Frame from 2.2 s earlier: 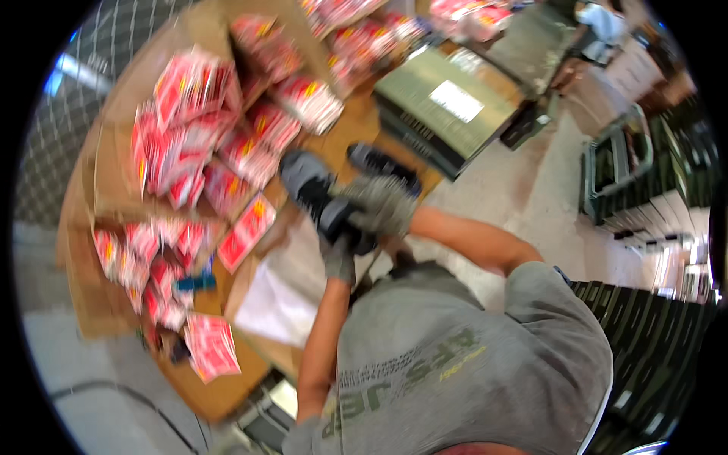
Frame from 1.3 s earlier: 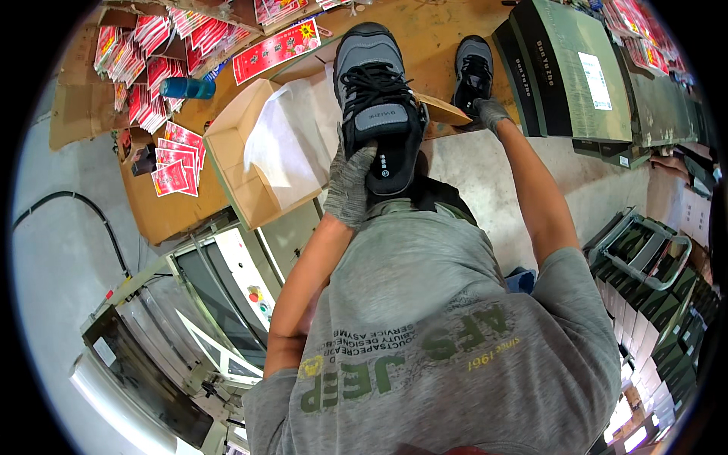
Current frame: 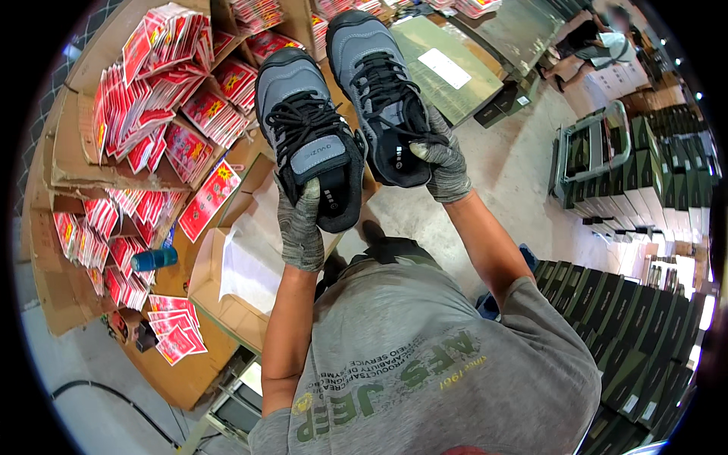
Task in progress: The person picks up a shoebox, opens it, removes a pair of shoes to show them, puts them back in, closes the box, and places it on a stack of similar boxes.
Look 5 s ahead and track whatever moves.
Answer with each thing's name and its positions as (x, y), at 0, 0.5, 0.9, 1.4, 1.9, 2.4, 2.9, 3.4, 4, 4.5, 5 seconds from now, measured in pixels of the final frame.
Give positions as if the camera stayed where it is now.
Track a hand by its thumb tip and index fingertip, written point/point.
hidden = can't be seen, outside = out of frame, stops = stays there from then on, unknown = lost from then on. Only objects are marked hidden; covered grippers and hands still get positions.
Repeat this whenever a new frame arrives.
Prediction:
grey and black sneaker: (308, 136) (307, 134) (302, 141) (279, 202) (274, 246) (264, 231) (255, 217) stops
grey and black sneaker: (380, 97) (387, 102) (375, 118) (376, 144) (366, 151) (266, 177) (304, 213) (286, 194) stops
olive green shoebox: (245, 262) (245, 262) (245, 262) (245, 262) (245, 262) (245, 262) (258, 253) (259, 254) (268, 249) (276, 251) (276, 251)
white tissue paper: (250, 259) (250, 259) (250, 259) (250, 259) (255, 245) (260, 234) (281, 242) stops
left hand: (317, 183)/(303, 156) (320, 196)/(296, 159) (314, 205)/(299, 167) (308, 232)/(268, 225) (301, 236)/(280, 237) (318, 230)/(316, 222) (295, 277)/(270, 270) (283, 271)/(264, 264) (248, 216)/(241, 205) (227, 117)/(222, 106) (230, 54)/(226, 54)
right hand: (414, 156)/(414, 96) (423, 179)/(428, 104) (402, 192)/(413, 120) (397, 195)/(388, 153) (373, 186)/(379, 147) (282, 196)/(282, 181) (286, 195)/(274, 183) (183, 449)/(183, 428) (451, 260)/(455, 264) (463, 286)/(462, 269) (461, 230)/(457, 224)

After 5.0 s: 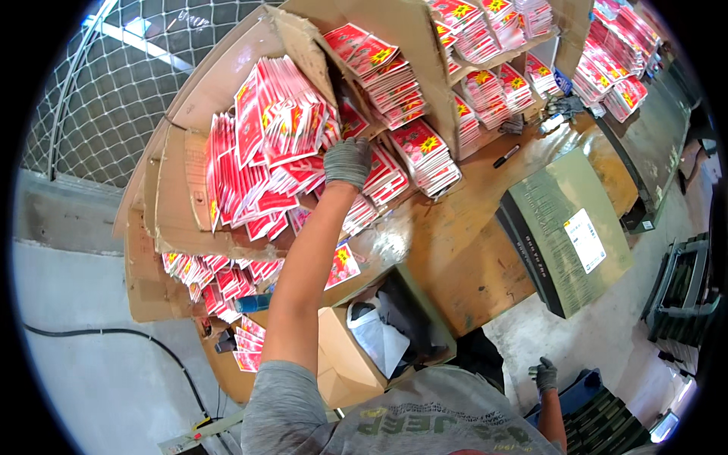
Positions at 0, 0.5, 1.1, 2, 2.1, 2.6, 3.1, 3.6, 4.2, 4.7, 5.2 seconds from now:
olive green shoebox: (375, 336) (375, 336) (375, 336) (375, 336) (371, 329) (354, 336) (394, 309) (386, 326) (389, 321) (364, 335) (365, 336)
red insole packet: hidden hidden (465, 288) (388, 326) (390, 330) (389, 327) hidden hidden hidden hidden hidden
small red tape dispenser: (280, 312) (280, 312) (280, 312) (280, 312) (280, 312) (280, 312) (280, 312) (280, 312) (280, 312) (304, 326) (347, 313)
left hand: (365, 148)/(360, 144) (356, 131)/(349, 126) (450, 346)/(457, 335) (372, 400)/(375, 411) (368, 393)/(379, 408) (365, 398)/(352, 391) (384, 364)/(370, 358) (403, 346)/(400, 338) (295, 304)/(307, 305) (301, 317)/(308, 317) (348, 343)/(374, 347)
right hand: (540, 365)/(541, 356) (520, 394)/(520, 389) (459, 309)/(459, 298) (398, 377)/(402, 345) (412, 370)/(419, 336) (419, 361)/(433, 323) (430, 323)/(434, 304) (425, 331)/(435, 328) (435, 342)/(444, 318) (390, 360)/(398, 333) (357, 310)/(371, 298)

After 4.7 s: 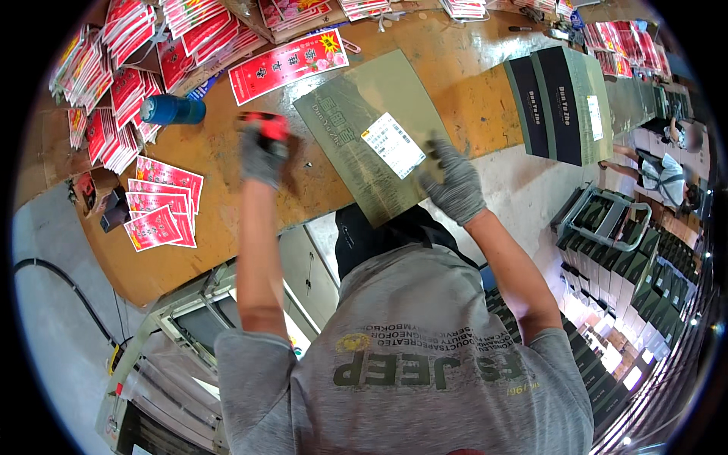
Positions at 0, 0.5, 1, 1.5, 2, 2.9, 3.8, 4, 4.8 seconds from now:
olive green shoebox: (375, 136) (373, 138) (377, 137) (379, 150) (376, 146) (488, 218) (538, 343) (551, 372) (614, 387)
small red tape dispenser: (265, 126) (377, 91) (285, 145) (220, 126) stops
left hand: (253, 119)/(260, 122) (352, 146)/(384, 156) (309, 146)/(288, 140) (236, 128)/(213, 123) (308, 182)/(311, 171) (454, 227)/(451, 215) (548, 313)/(539, 304) (567, 332)/(560, 324) (590, 353)/(583, 350)
right hand: (418, 173)/(433, 136) (367, 101)/(389, 88) (424, 169)/(444, 140) (435, 190)/(439, 186) (435, 186)/(423, 173) (485, 266)/(488, 240) (489, 380)/(497, 366) (505, 403)/(515, 393) (583, 419)/(588, 424)

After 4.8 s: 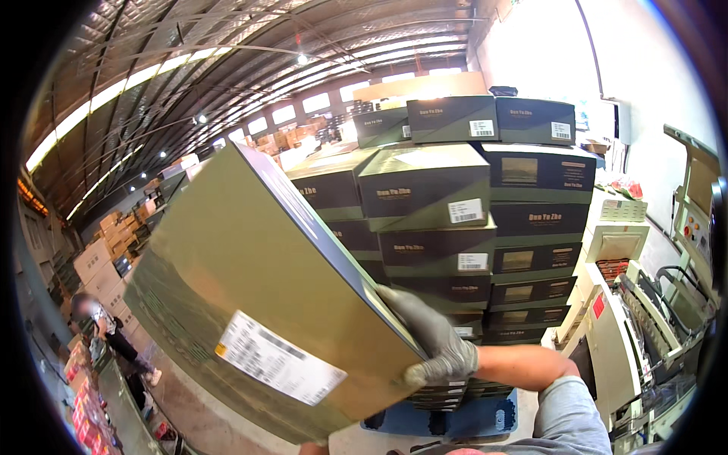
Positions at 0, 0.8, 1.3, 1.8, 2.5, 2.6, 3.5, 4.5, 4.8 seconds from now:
olive green shoebox: (273, 301) (349, 140) (348, 137) (325, 148) hidden hidden hidden hidden hidden
left hand: (319, 378)/(327, 366) (323, 150)/(304, 136) (342, 154)/(325, 141) (346, 228)/(355, 187) outside outside unknown
right hand: (411, 388)/(382, 289) (392, 102)/(408, 106) (383, 150)/(401, 126) (369, 208)/(369, 179) (397, 454)/(385, 452) outside outside unknown

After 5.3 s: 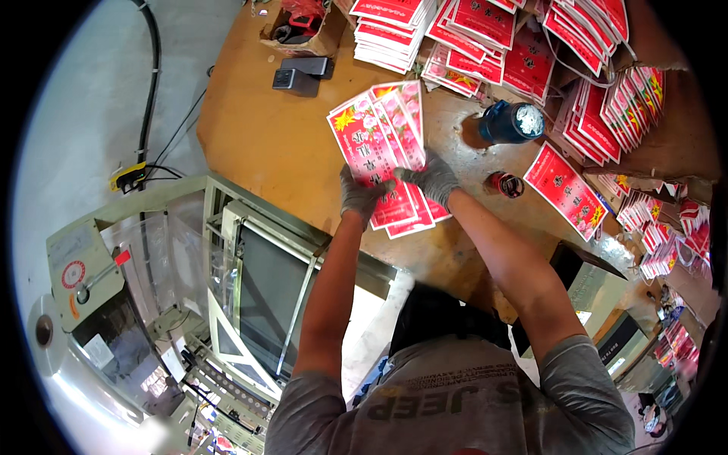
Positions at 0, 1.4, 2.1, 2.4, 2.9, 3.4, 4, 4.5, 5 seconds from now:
small red tape dispenser: (505, 184) (505, 184) (505, 184) (505, 184) (505, 184) (505, 184) (496, 144) (518, 156) (532, 166)
olive green shoebox: (586, 290) (586, 290) (586, 290) (568, 302) (546, 281) (548, 281) (543, 291) stops
bunch of red insole packets: (387, 156) (457, 54) (454, 28) (454, 28) hidden hidden hidden hidden hidden
left hand: (394, 182)/(371, 161) (440, 67)/(434, 63) (417, 61)/(417, 47) (453, 266)/(455, 252) (523, 300)/(514, 282) (515, 279)/(504, 263) (496, 139)/(482, 123) (504, 150)/(494, 126) (482, 136)/(479, 119)
right hand: (394, 175)/(407, 152) (474, 31)/(482, 43) (522, 213)/(533, 185) (595, 335)/(605, 336) (567, 328)/(559, 318) (560, 336)/(561, 312) (557, 345)/(556, 324) (558, 346)/(555, 327) (554, 344)/(550, 332)

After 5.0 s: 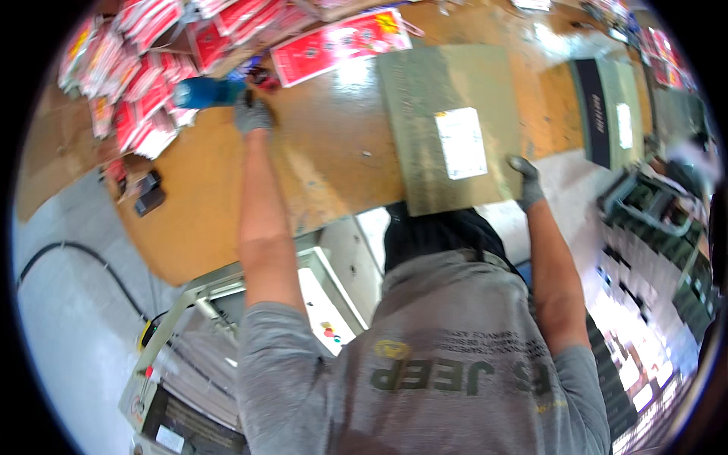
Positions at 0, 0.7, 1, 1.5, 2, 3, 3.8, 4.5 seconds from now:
olive green shoebox: (450, 129) (451, 126) (454, 128) (490, 176) (520, 212) (413, 157) (398, 161) (398, 161)
white tissue paper: hidden hidden hidden hidden hidden (422, 145) (362, 145) (375, 150)
grey and black sneaker: hidden hidden hidden hidden hidden hidden (422, 148) (530, 86)
left hand: (255, 96)/(245, 90) (318, 135)/(307, 124) (397, 194)/(391, 182) (413, 194)/(405, 152) (446, 268)/(456, 178) (300, 198)/(269, 185) (364, 181)/(367, 185) (364, 179)/(365, 180)
right hand: (512, 160)/(500, 153) (510, 158)/(494, 144) (509, 157)/(489, 135) (535, 127)/(489, 127) (544, 115)/(507, 142) (486, 148)/(486, 129) (437, 187)/(428, 175) (535, 140)/(533, 135)

